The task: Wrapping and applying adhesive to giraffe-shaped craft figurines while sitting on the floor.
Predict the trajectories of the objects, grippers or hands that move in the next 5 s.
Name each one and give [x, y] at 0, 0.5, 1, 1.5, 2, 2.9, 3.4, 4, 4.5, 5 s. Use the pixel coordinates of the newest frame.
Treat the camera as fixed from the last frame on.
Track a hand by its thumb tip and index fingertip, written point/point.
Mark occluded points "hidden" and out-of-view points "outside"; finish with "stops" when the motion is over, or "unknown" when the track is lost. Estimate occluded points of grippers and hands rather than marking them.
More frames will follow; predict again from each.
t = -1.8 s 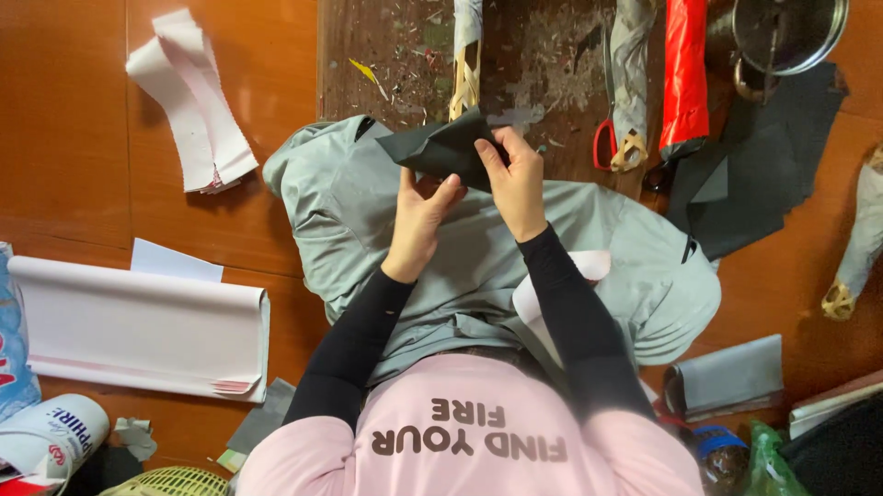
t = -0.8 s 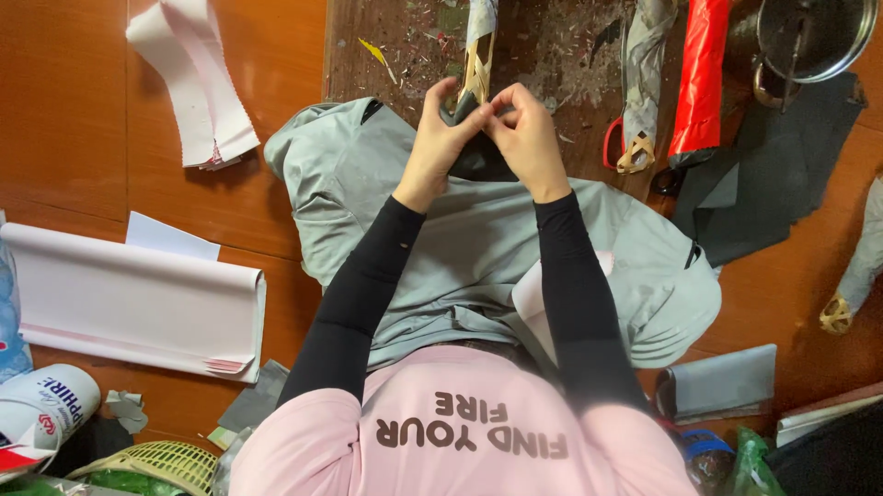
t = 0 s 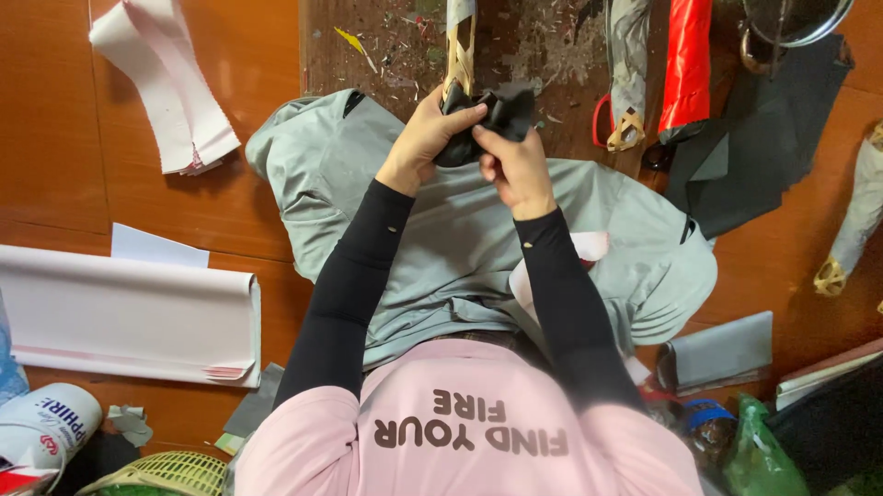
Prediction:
paper-covered woven bamboo giraffe figurine: [624, 48] [628, 56] [632, 57] [641, 98] [475, 71] outside outside outside [653, 30] [643, 47]
black paper piece: [483, 124] [464, 128] [459, 136] [453, 137] [434, 136] [445, 138] [464, 139] [479, 132] [471, 141] [467, 147]
red paper strip with white back: [552, 269] [552, 269] [552, 269] [552, 269] [580, 271] [795, 234] [770, 208] outside [592, 122] [583, 121]
left hand: [481, 109]/[479, 90] [471, 96]/[476, 88] [461, 85]/[479, 98] [480, 99]/[477, 104] [457, 94]/[465, 80] [471, 94]/[478, 78] [487, 99]/[498, 102] [492, 79]/[510, 80] [402, 87]/[428, 83] [436, 102]/[443, 105]
right hand: [478, 130]/[486, 123] [481, 115]/[480, 115] [471, 95]/[474, 97] [511, 116]/[503, 92] [585, 248]/[601, 274] [845, 83]/[866, 60] outside [876, 41]/outside [478, 128]/[460, 103] [507, 139]/[493, 162]

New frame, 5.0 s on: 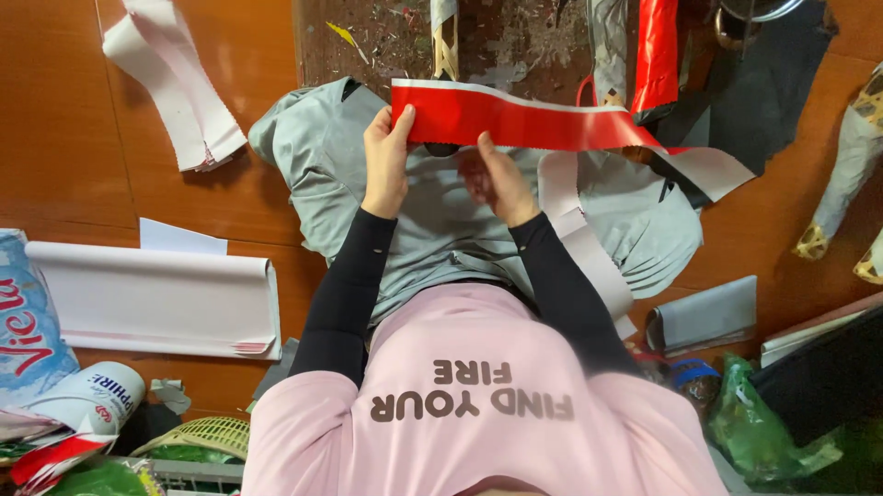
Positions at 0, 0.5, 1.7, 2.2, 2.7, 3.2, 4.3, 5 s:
paper-covered woven bamboo giraffe figurine: [607, 41] [607, 41] outside outside outside outside outside outside
black paper piece: [441, 149] [441, 149] hidden [457, 157] [460, 155] hidden hidden hidden
red paper strip with white back: [545, 124] [553, 129] [553, 154] [549, 167] [530, 159] outside [536, 71] [508, 122]
left hand: [406, 107]/[414, 109] [414, 113]/[408, 109] [462, 125]/[428, 84] [454, 113]/[449, 86] [458, 122]/[407, 65] [582, 10]/outside [482, 87]/[465, 79] [481, 97]/[428, 31]
right hand: [480, 141]/[468, 163] [483, 122]/[492, 112] [486, 118]/[477, 127] [442, 81]/[433, 100] [462, 73]/[452, 74] [472, 93]/[470, 97] [482, 62]/[467, 69] [468, 36]/[449, 46]

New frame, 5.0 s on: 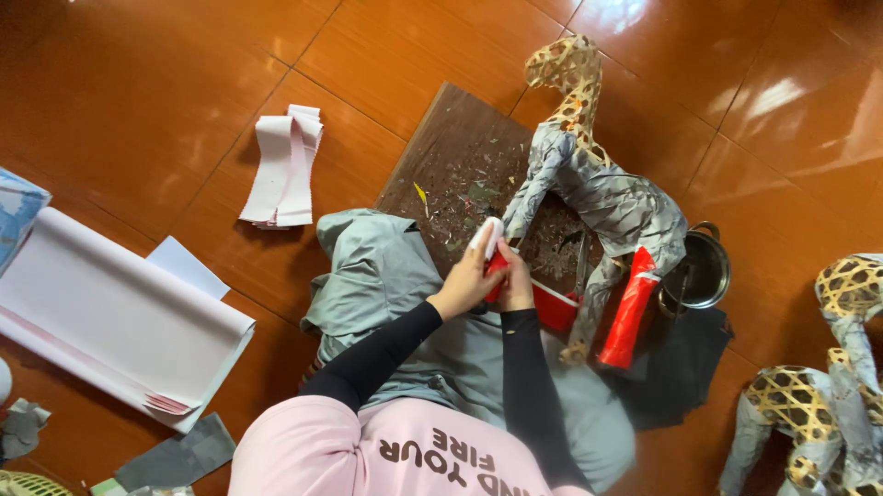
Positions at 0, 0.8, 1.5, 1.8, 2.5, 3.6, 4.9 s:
paper-covered woven bamboo giraffe figurine: [600, 193] [611, 192] [610, 193] [607, 196] [626, 179] [608, 183] [625, 164]
red paper strip with white back: [531, 289] [553, 243] [543, 258] [544, 261] [502, 250] [523, 225] [567, 198]
left hand: [506, 273]/[488, 223] [522, 244]/[526, 204] [515, 254]/[501, 221] [507, 250]/[500, 227] [524, 225]/[497, 175] [514, 233]/[504, 205] [550, 204]/[526, 166]
right hand: [503, 237]/[489, 237] [528, 250]/[526, 250] [527, 260]/[515, 269] [509, 228]/[498, 233] [523, 222]/[515, 219] [528, 217]/[517, 226] [562, 199]/[553, 191]

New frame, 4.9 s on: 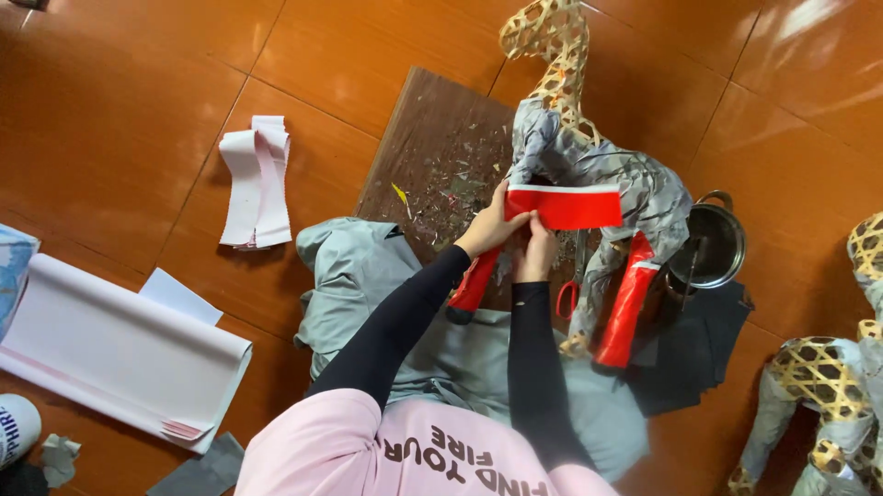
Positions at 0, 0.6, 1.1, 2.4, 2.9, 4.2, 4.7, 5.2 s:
paper-covered woven bamboo giraffe figurine: [600, 168] [594, 189] [597, 190] [597, 191] [591, 195] [584, 196] [586, 195] [590, 191]
red paper strip with white back: [545, 208] [479, 276] [487, 263] [477, 278] [472, 287] [474, 284] [481, 263] [480, 267]
thin glue brush: [691, 269] [691, 269] [691, 269] [691, 280] [669, 283] [759, 295] [560, 248] [519, 230]
left hand: [529, 215]/[501, 177] [510, 238]/[502, 194] [505, 202]/[466, 157] [518, 194]/[521, 186] [514, 202]/[515, 194] [519, 195]/[523, 175] [500, 189]/[512, 175] [496, 209]/[502, 165]
right hand: [539, 209]/[530, 202] [514, 192]/[501, 200] [517, 192]/[506, 196] [666, 311]/[688, 311] [665, 300]/[670, 285] [745, 356]/[736, 339] [569, 298]/[567, 285] [544, 268]/[542, 252]

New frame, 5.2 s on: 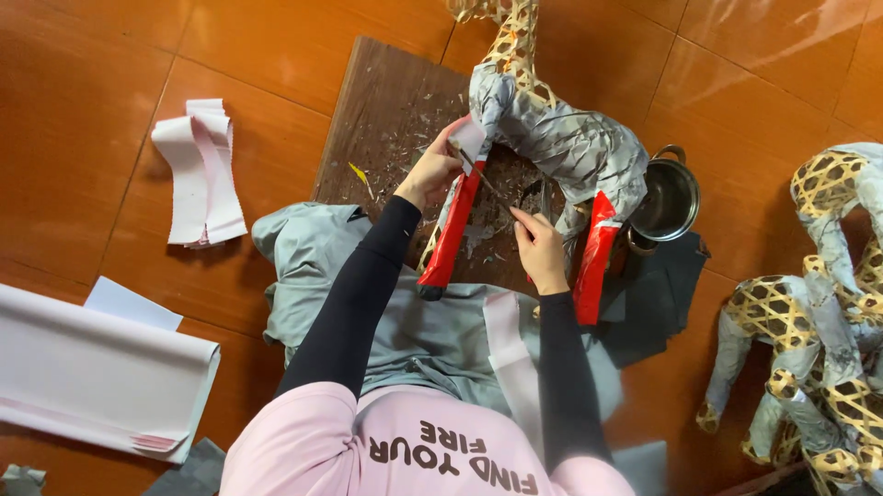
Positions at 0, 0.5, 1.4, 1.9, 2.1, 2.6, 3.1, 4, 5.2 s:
paper-covered woven bamboo giraffe figurine: [559, 141] [564, 141] [539, 140] [546, 135] [544, 135] [549, 150] [561, 140] [484, 109] [435, 96]
black paper piece: [430, 292] [430, 292] [430, 292] [430, 292] [430, 292] [430, 292] [435, 293] [495, 292] [433, 278]
red paper strip with white back: [453, 227] [456, 224] [443, 223] [442, 214] [441, 225] [439, 246] [457, 218] [542, 219] [453, 226]
thin glue brush: [490, 186] [494, 181] [644, 238] stops
left hand: [464, 166]/[468, 119] [462, 160]/[465, 124] [478, 147]/[482, 136] [466, 143]/[463, 128] [479, 157]/[455, 134] [478, 181]/[453, 135] [431, 276]/[452, 279] [441, 246]/[457, 230] [449, 384]/[452, 378]
right hand: [517, 223]/[513, 207] [519, 211]/[514, 199] [481, 191]/[479, 206] [485, 154]/[483, 151] [484, 159]/[480, 154] [471, 141]/[467, 149] [494, 161]/[460, 161] [533, 280]/[524, 252] [626, 293]/[627, 308]

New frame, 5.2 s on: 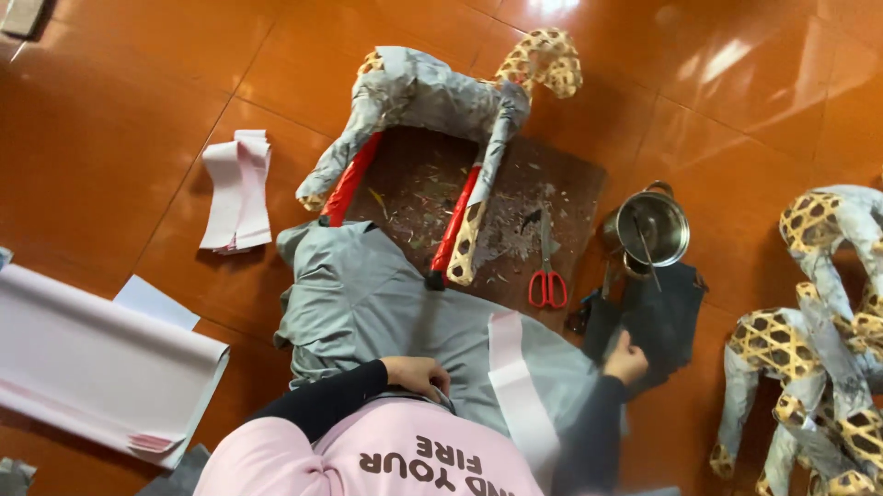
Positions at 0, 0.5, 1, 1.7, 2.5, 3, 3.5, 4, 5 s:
black paper piece: [637, 324] [636, 339] [637, 373] [607, 350] [616, 352] [584, 350] [474, 328] [462, 321] [450, 269]
left hand: [439, 402]/[443, 398] [453, 333]/[457, 332] [454, 345]/[457, 345] [462, 353]/[464, 352] [454, 348]/[457, 351] [469, 357]/[471, 327] [448, 327]/[451, 320] [431, 288]/[433, 285] [429, 277]/[457, 288]
right hand: [625, 328]/[628, 345] [638, 349]/[642, 359] [659, 374]/[675, 376] [640, 358]/[628, 360] [612, 358]/[632, 364] [531, 357]/[536, 346] [511, 330]/[508, 305] [493, 333]/[489, 315] [473, 300]/[480, 294]

